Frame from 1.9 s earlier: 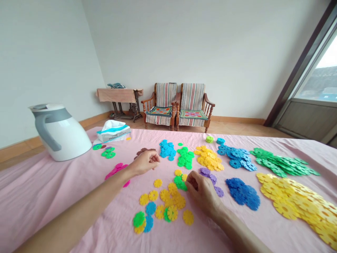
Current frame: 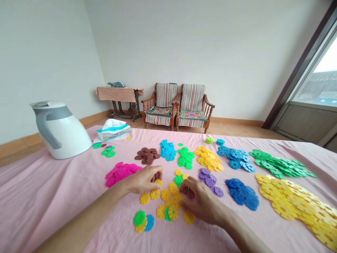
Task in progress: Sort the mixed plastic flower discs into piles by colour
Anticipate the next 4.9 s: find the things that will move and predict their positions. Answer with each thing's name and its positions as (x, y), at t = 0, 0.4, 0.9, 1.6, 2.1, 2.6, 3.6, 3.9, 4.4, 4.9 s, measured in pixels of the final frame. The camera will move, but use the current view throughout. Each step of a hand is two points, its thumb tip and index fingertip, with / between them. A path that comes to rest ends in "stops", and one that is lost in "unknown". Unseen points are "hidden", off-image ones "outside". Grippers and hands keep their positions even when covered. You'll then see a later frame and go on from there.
yellow flower disc: (158, 183) (169, 183) hidden hidden hidden hidden hidden hidden hidden hidden
left hand: (158, 186)/(160, 182) (169, 183)/(170, 182) (174, 183)/(172, 183) (164, 173)/(163, 174) (160, 173)/(161, 175) (160, 175)/(162, 176) stops
right hand: (187, 199)/(183, 196) (187, 202)/(185, 200) (188, 181)/(188, 185) (210, 161)/(209, 161) (187, 189)/(184, 186) (191, 191)/(192, 188) (181, 188)/(175, 177) (180, 185)/(176, 186) (191, 169)/(189, 168) (188, 190)/(186, 188)

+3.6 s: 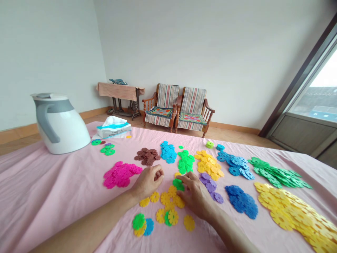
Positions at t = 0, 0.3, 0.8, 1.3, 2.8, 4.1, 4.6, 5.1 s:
left hand: (161, 177)/(163, 179) (161, 177)/(163, 179) (162, 177)/(163, 179) (161, 177)/(163, 179) (162, 178)/(163, 180) (167, 170)/(171, 165) (164, 168)/(166, 169) (164, 170)/(166, 171)
right hand: (182, 191)/(176, 180) (182, 188)/(177, 190) (193, 173)/(190, 172) (188, 194)/(187, 192) (186, 184)/(185, 186) (191, 183)/(183, 180) (179, 222)/(172, 215) (178, 218)/(171, 217)

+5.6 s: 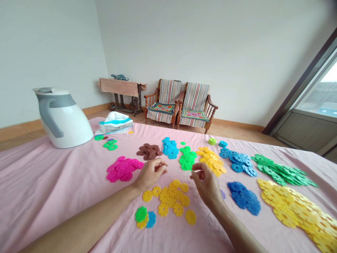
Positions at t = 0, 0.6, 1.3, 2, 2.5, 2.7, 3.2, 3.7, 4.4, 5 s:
light blue flower disc: (151, 219) (151, 219) (151, 218) (173, 177) hidden hidden hidden hidden hidden hidden
green flower disc: (141, 214) (141, 214) (141, 214) (141, 214) (141, 214) (141, 214) (145, 209) (153, 191) hidden hidden
yellow flower disc: hidden hidden hidden hidden hidden hidden hidden hidden (184, 187) (189, 182)
left hand: (166, 167)/(168, 167) (164, 165)/(166, 165) (164, 165)/(166, 166) (173, 173)/(173, 176) (168, 140)/(169, 142) (169, 156)/(168, 158) (141, 217)/(149, 209) (149, 190)/(151, 194) (175, 159)/(176, 160) (164, 167)/(165, 169)
right hand: (193, 172)/(192, 170) (149, 233)/(142, 226) (153, 224)/(152, 215) (184, 177)/(183, 177) (192, 174)/(189, 174) (191, 176)/(187, 176) (190, 178)/(186, 179) (189, 177)/(186, 178) (194, 176)/(191, 177) (193, 180)/(193, 181)

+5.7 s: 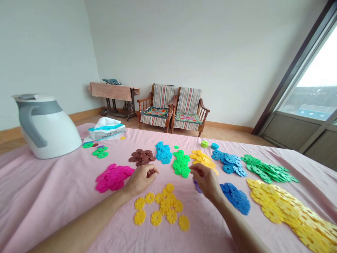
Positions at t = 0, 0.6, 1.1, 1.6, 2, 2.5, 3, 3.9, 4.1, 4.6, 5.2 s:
yellow flower disc: (170, 188) (175, 188) (207, 172) hidden hidden hidden hidden hidden hidden hidden hidden
yellow flower disc: hidden (166, 192) (166, 192) (166, 192) (168, 193) (185, 174) hidden hidden hidden hidden hidden
yellow flower disc: hidden hidden (180, 207) (180, 207) (180, 207) (180, 207) (180, 207) (208, 174) hidden hidden hidden
yellow flower disc: hidden hidden hidden hidden hidden hidden hidden (172, 205) (172, 205) (173, 205) (198, 173)
right hand: (193, 171)/(189, 170) (180, 186)/(177, 187) (207, 165)/(206, 163) (170, 197)/(163, 190) (172, 198)/(168, 189) (187, 174)/(188, 176) (195, 173)/(195, 175) (209, 165)/(209, 163) (203, 166)/(203, 165) (179, 210)/(171, 205) (199, 171)/(200, 175)

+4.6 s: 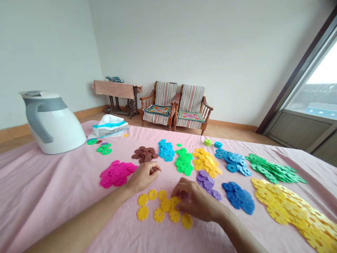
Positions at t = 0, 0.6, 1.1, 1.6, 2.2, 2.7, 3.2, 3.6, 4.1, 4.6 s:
yellow flower disc: (175, 202) (201, 171) hidden hidden hidden hidden hidden hidden hidden hidden
yellow flower disc: hidden (177, 200) (177, 200) (177, 200) (177, 200) (177, 200) (179, 201) (213, 175) hidden hidden
yellow flower disc: (187, 221) (187, 221) (187, 221) (187, 221) (187, 221) (187, 221) (187, 221) (187, 221) (187, 220) (205, 173)
purple flower disc: hidden hidden (203, 175) (194, 180) stops
right hand: (182, 208)/(173, 202) (202, 169)/(203, 173) (210, 172)/(203, 170) (210, 178)/(200, 178) (217, 177)/(214, 183) (210, 179)/(205, 183) (183, 201)/(180, 200) (212, 164)/(212, 163) (193, 230)/(186, 216) (204, 171)/(207, 171)

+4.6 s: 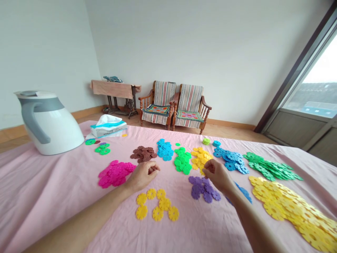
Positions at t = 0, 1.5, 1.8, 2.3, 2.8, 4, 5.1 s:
right hand: (202, 170)/(205, 170) (205, 163)/(205, 164) (171, 204)/(164, 197) (173, 211)/(166, 203) (172, 215)/(167, 206) (173, 209)/(169, 204) (167, 198)/(160, 196)

